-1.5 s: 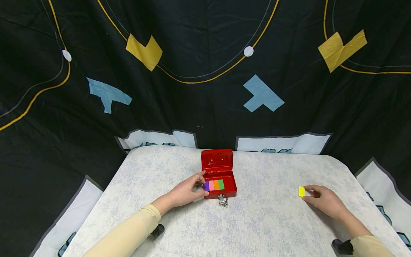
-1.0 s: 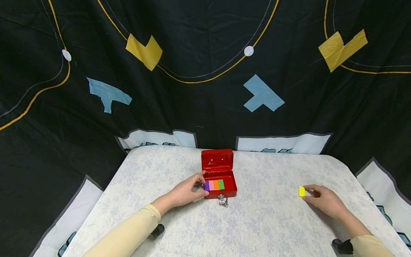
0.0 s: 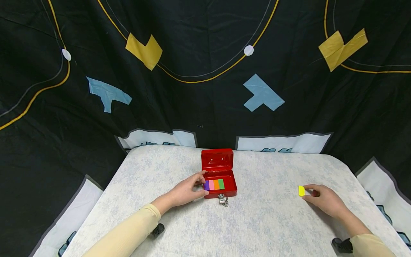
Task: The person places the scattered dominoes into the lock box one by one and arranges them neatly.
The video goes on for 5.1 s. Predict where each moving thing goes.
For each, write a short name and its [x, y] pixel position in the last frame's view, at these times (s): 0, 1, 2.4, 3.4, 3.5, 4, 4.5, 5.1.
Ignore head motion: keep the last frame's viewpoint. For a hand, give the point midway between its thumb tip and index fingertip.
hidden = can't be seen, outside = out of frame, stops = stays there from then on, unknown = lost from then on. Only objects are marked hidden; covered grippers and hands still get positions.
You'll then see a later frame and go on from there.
yellow domino: [301, 191] [302, 191] [296, 189] [279, 184] [278, 183] [273, 183] [269, 183] [264, 183]
right hand: [297, 191] [298, 192] [292, 191] [275, 184] [273, 183] [269, 183] [264, 183] [260, 183]

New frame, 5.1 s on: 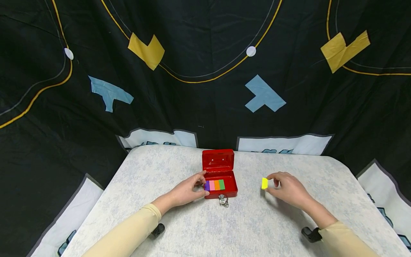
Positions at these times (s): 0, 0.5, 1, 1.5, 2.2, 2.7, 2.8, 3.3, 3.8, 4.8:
yellow domino: [265, 183] [259, 182] [254, 180] [251, 181] [246, 180] [242, 179] [241, 180] [235, 180] [231, 180] [227, 181]
right hand: [260, 184] [256, 182] [251, 181] [248, 181] [242, 181] [239, 180] [238, 180] [233, 180] [228, 180] [224, 181]

